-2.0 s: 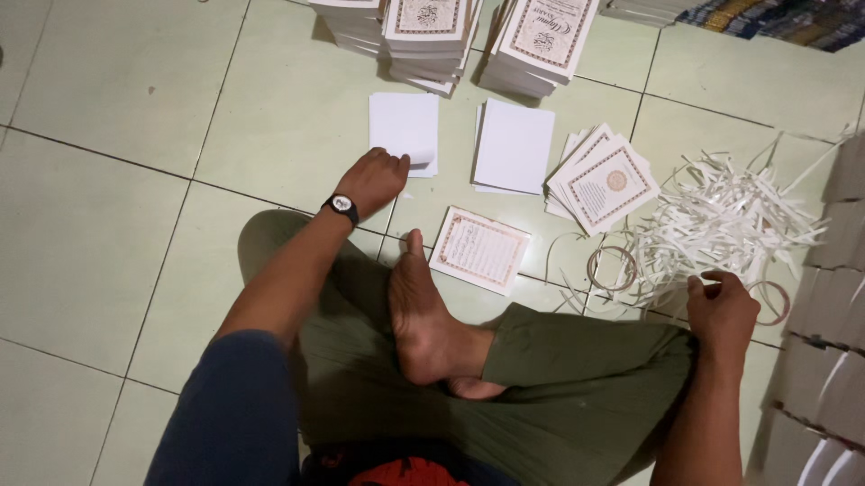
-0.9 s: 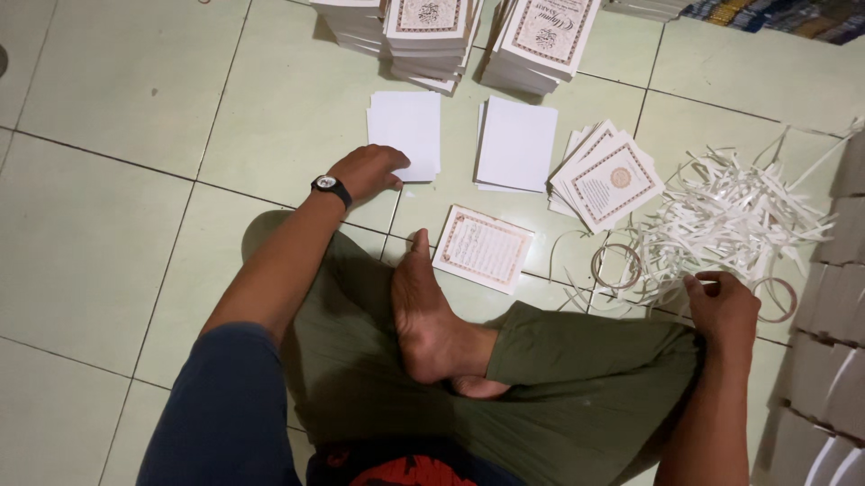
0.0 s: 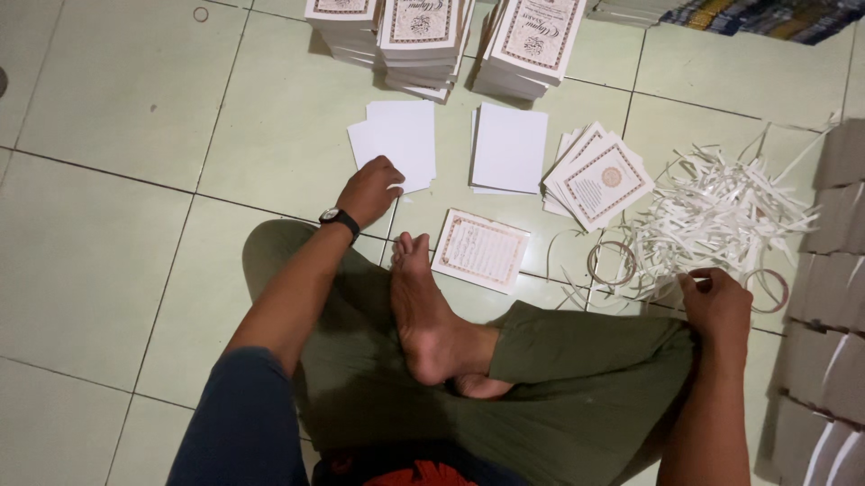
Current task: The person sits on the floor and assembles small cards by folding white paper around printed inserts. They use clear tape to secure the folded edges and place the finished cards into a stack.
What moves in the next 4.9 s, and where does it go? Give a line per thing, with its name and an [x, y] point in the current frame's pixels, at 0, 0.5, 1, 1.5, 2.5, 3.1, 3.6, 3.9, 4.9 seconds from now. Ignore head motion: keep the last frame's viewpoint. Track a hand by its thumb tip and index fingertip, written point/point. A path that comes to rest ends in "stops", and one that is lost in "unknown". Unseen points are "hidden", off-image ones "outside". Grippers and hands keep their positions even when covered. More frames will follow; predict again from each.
folded white sheet with gold ornate print inside: [395, 151] [398, 151] [398, 153] [408, 164] [464, 257] [451, 336] [488, 264] [491, 268] [490, 257]
left hand: [398, 188]/[401, 183] [410, 198]/[412, 166] [401, 188]/[399, 191] [339, 189]/[344, 183] [379, 305]/[390, 289] [421, 303]/[388, 245] [460, 239]/[448, 231] [460, 244]/[449, 242] [450, 233]/[446, 225]
right hand: [683, 276]/[690, 279] [678, 276]/[683, 280] [676, 276]/[681, 280] [535, 281]/[569, 253] [533, 301]/[550, 290] [535, 355]/[524, 321] [520, 259]/[532, 246] [528, 262]/[538, 252] [527, 254]/[536, 246]

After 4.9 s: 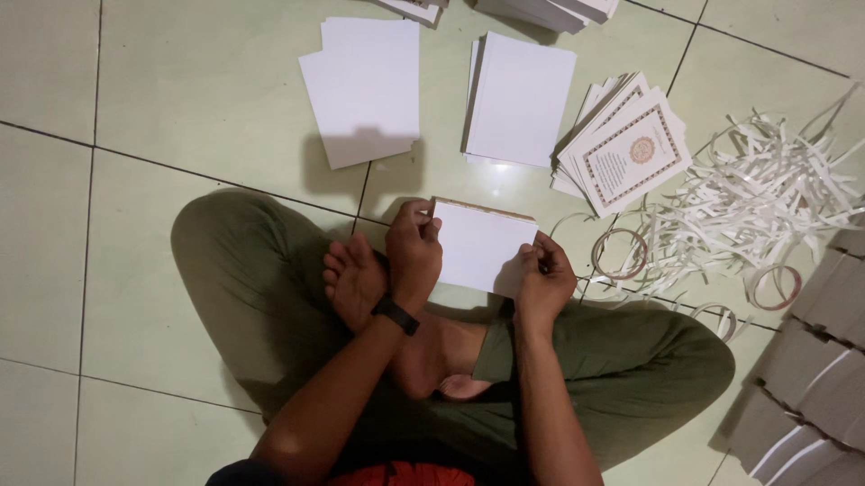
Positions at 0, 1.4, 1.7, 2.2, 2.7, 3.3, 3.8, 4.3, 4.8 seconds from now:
booklet with brown ornamental border: [482, 240] [482, 240] [482, 240] [482, 240] [482, 240] hidden hidden [479, 254] [489, 333]
left hand: [434, 218]/[430, 207] [433, 215]/[432, 204] [433, 214]/[431, 205] [434, 215]/[433, 206] [433, 216]/[432, 206] [440, 204]/[428, 194] [460, 206]/[435, 200] [436, 201]/[437, 207] [477, 318]/[477, 287]
right hand: [525, 245]/[537, 235] [526, 244]/[536, 234] [527, 244]/[536, 234] [526, 244]/[535, 234] [531, 244]/[535, 234] [519, 232]/[541, 224] [498, 211]/[533, 222] [526, 238]/[534, 231] [444, 357]/[477, 331]

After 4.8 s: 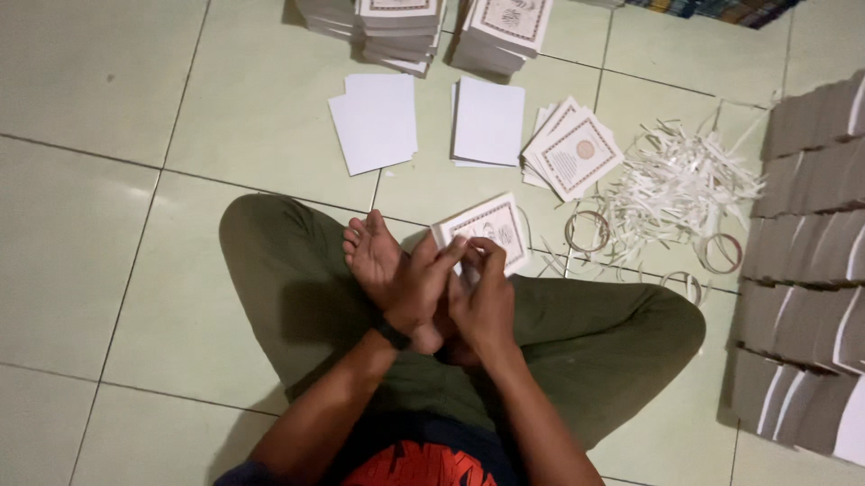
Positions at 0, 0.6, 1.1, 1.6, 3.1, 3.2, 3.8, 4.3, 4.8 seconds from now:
booklet with brown ornamental border: [482, 240] [463, 320] [463, 333] [462, 331] [471, 256] [471, 234] [450, 225] [455, 229] [463, 226]
white tape backing strip: hidden hidden hidden hidden [557, 239] [600, 245] [625, 234] hidden hidden
left hand: [472, 232]/[470, 228] [469, 296]/[458, 295] [470, 316]/[473, 296] [474, 311]/[475, 280] [457, 233]/[457, 218] [453, 204]/[453, 193] [428, 196]/[418, 187] [425, 202]/[416, 194] [431, 201]/[424, 188]
right hand: [449, 274]/[473, 242] [476, 277]/[469, 269] [477, 296]/[483, 287] [490, 289]/[484, 289] [604, 239]/[602, 237] [631, 244]/[631, 244] [640, 239]/[646, 224] [516, 209]/[508, 197] [640, 235]/[630, 220]

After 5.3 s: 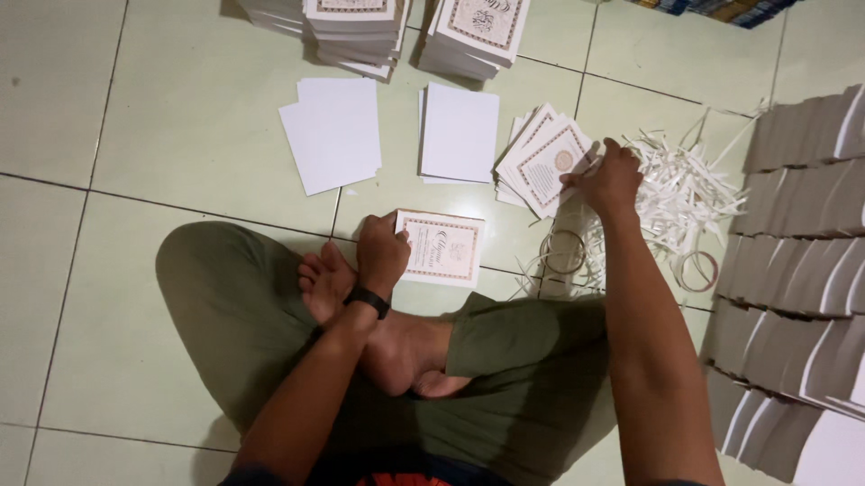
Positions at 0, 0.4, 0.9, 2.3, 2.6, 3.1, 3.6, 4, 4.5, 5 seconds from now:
printed card with round gold seal: [556, 165] [560, 163] [467, 241] [445, 258] stops
left hand: [403, 233]/[396, 214] [407, 232]/[399, 215] [423, 226]/[421, 211] [400, 233]/[397, 224] stops
right hand: [563, 182]/[608, 143] [611, 165]/[614, 161] [512, 268]/[525, 251] [478, 259]/[494, 246] stops

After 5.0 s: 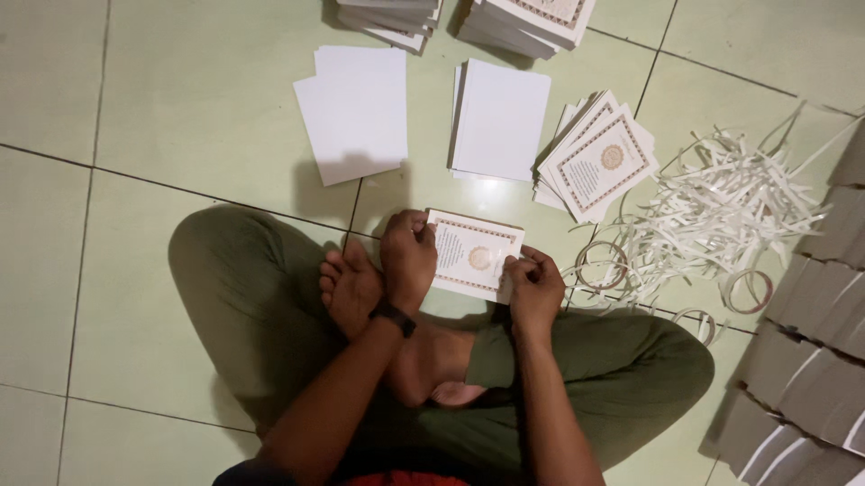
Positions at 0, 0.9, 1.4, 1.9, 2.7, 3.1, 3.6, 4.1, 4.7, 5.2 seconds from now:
booklet with brown ornamental border: [473, 251] [473, 251] [474, 249] [486, 268] [524, 468] [543, 342] [471, 272] [474, 244] [478, 257] [478, 257]
printed card with round gold seal: [472, 257] [470, 248] [475, 244] [487, 268] [519, 465] [543, 343] [472, 274] [474, 246] [478, 257] [478, 257]
thin roll of double-sided tape: [600, 266] [600, 266] [600, 266] [600, 266] [600, 266] [600, 266] [600, 266] [600, 266] [608, 262] [519, 263]
left hand: [426, 225]/[425, 219] [458, 218]/[430, 211] [431, 234]/[428, 229] [443, 263]/[440, 223] outside/[473, 439] [506, 351]/[517, 315] [483, 239]/[490, 236] [477, 212]/[487, 202] [486, 220]/[495, 214] [494, 252]/[506, 233]
right hand: [509, 260]/[521, 250] [477, 220]/[524, 229] [509, 253]/[521, 236] [528, 285]/[559, 268] outside [583, 366]/[594, 315] [549, 230]/[553, 196] [620, 291]/[611, 275] [594, 266]/[601, 264] [541, 280]/[548, 276]

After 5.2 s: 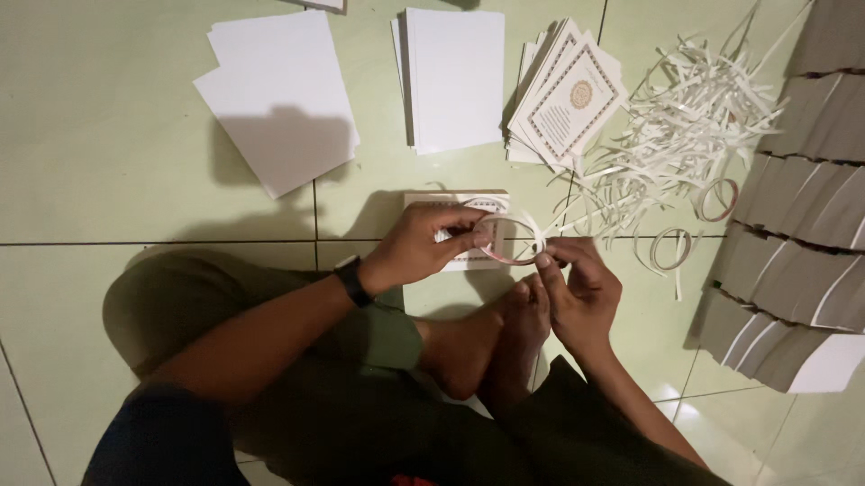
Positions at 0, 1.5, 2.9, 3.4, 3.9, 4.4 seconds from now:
thin roll of double-sided tape: [510, 239] [509, 248] [531, 267] [525, 258] [542, 221] [535, 205]
left hand: [484, 238]/[493, 213] [485, 244]/[487, 225] [516, 284]/[523, 267] [506, 264]/[507, 260] [415, 202]/[413, 210] [409, 193]/[406, 201]
right hand: [538, 255]/[543, 247] [529, 270]/[541, 263] [520, 288]/[537, 253] [515, 281]/[530, 247] [523, 217]/[524, 208] [517, 198]/[521, 196]

